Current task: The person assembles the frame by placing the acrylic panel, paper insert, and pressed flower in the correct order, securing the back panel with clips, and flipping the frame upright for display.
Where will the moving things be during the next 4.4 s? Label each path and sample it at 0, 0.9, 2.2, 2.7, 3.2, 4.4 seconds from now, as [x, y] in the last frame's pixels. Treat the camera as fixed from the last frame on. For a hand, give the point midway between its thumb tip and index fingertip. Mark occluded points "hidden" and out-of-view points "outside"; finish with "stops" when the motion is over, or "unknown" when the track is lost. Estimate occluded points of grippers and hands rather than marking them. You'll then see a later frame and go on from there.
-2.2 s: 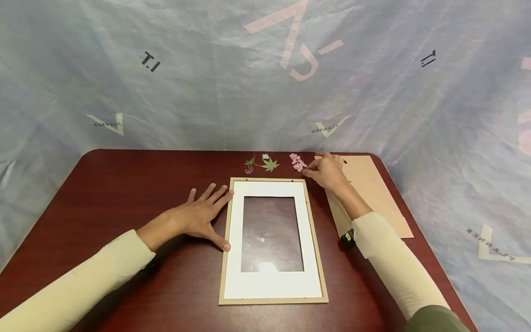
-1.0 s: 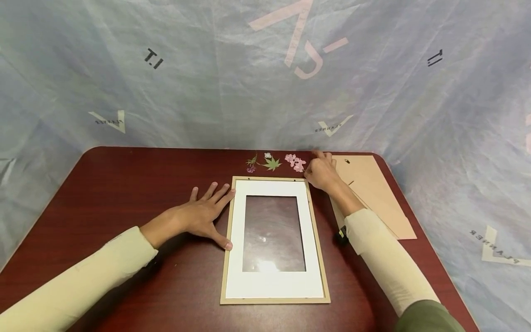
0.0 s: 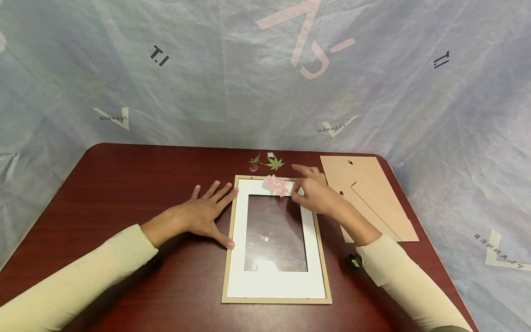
pink pressed flower cluster: [277, 185] [266, 207] stops
right hand: [296, 197] [286, 213] [283, 169] stops

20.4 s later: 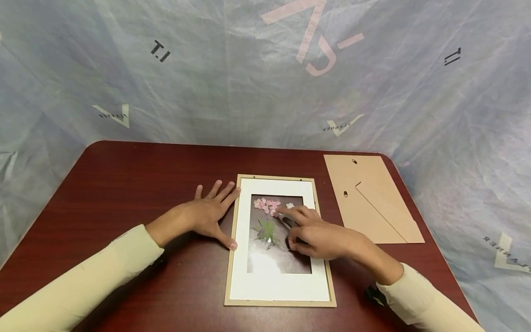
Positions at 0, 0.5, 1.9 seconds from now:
purple flower sprig with green stem: [271, 239] [268, 252] [268, 251]

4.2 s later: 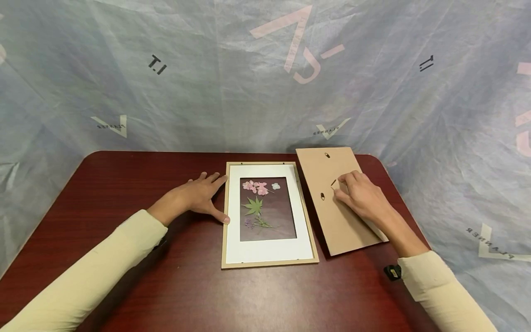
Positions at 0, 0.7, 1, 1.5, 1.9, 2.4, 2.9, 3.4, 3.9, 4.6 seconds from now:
brown frame back panel with stand: [341, 198] [311, 208] [305, 210] [286, 211] [271, 210] [267, 210] [265, 210] [266, 210] [266, 209] hidden
right hand: [340, 185] [306, 196] [301, 199] [282, 202] [268, 201] [262, 199] stops

